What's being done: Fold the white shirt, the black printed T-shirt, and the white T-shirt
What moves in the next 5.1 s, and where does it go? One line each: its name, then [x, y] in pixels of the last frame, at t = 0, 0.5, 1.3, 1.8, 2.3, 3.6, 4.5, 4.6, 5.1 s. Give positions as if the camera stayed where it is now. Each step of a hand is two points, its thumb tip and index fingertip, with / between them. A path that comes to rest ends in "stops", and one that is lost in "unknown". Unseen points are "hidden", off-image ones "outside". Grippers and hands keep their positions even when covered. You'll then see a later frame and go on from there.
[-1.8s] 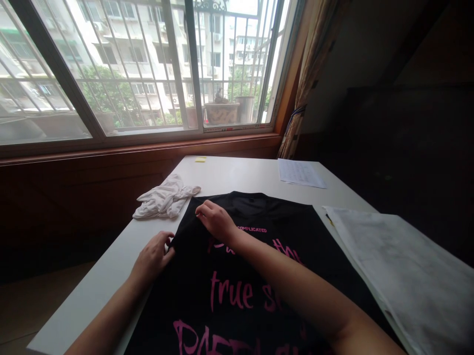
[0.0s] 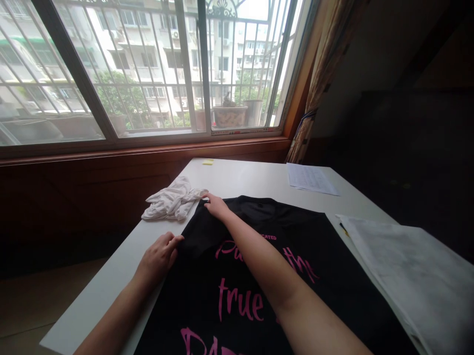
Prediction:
black T-shirt with pink print: [248, 310] [248, 311] [248, 312] [250, 311] [255, 314] [253, 312] [253, 301] [253, 297] [253, 280]
left hand: [173, 248]/[183, 241] [180, 254]/[190, 253] [189, 278]/[209, 266] [191, 278]/[208, 268] [199, 253]/[209, 249] [230, 200]/[227, 198] [229, 193]/[226, 194] [230, 192]/[226, 193] [231, 186]/[228, 188]
right hand: [206, 205]/[202, 198] [202, 207]/[201, 199] [196, 222]/[194, 210] [201, 224]/[201, 210] [259, 246]/[248, 233] [282, 211]/[278, 204] [287, 205]/[282, 200] [287, 203]/[282, 199] [284, 197]/[279, 193]

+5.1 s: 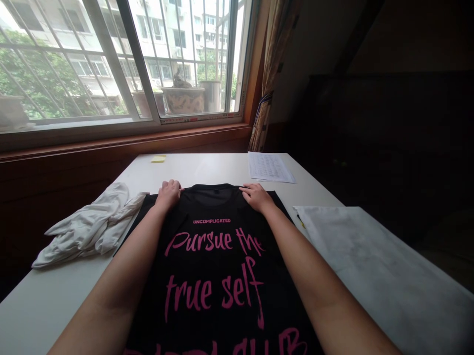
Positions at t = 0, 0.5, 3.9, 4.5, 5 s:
black T-shirt with pink print: [213, 301] [213, 293] [213, 305] [212, 306] [214, 317]
right hand: [244, 193]/[239, 188] [243, 189]/[238, 185] outside outside outside

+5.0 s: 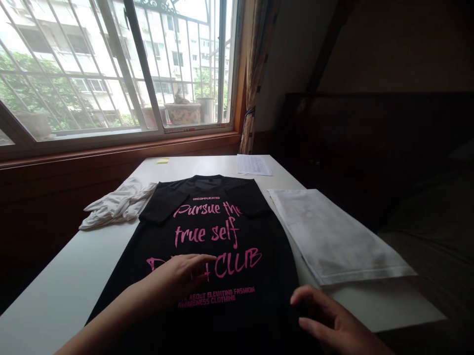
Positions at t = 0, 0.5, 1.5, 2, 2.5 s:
left hand: [207, 279]/[220, 261] [238, 299]/[239, 256] unknown
right hand: [301, 318]/[292, 309] [251, 268]/[238, 266] [251, 185]/[254, 180] [261, 180]/[264, 174] [260, 194]/[260, 183]

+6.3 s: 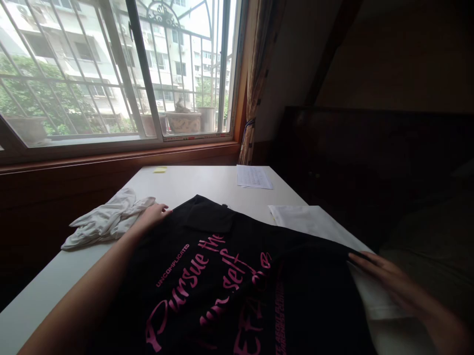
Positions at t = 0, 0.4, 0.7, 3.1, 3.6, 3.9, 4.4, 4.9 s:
black T-shirt with pink print: [229, 289] [232, 290] [233, 291] [224, 270] [233, 276] stops
left hand: [172, 211]/[169, 211] [198, 201]/[194, 196] [198, 198]/[195, 196] unknown

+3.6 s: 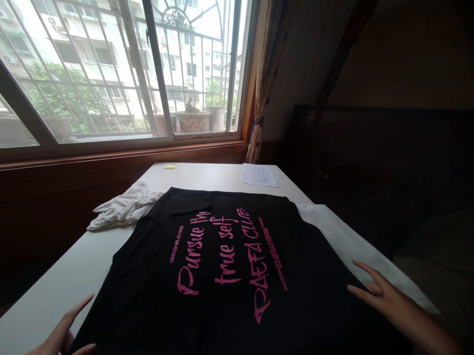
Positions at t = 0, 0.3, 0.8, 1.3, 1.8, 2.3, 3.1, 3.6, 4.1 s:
black T-shirt with pink print: [236, 264] [236, 264] [236, 264] [236, 266] [238, 267] [237, 261] [235, 253] [231, 281] [234, 286]

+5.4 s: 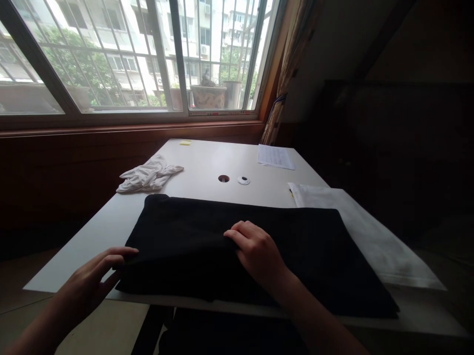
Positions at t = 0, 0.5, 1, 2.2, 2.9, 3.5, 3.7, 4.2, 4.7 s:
black T-shirt with pink print: [244, 251] [245, 252] [245, 256] [240, 253] [243, 252] [243, 252] [244, 252] [242, 252] [232, 249]
right hand: [242, 241]/[226, 238] [233, 265]/[221, 267] [242, 237]/[232, 235] [226, 214]/[220, 212] [213, 291]/[211, 292] [210, 307]/[212, 299] [210, 312]/[214, 303] [211, 309]/[212, 301] [200, 302]/[202, 296]

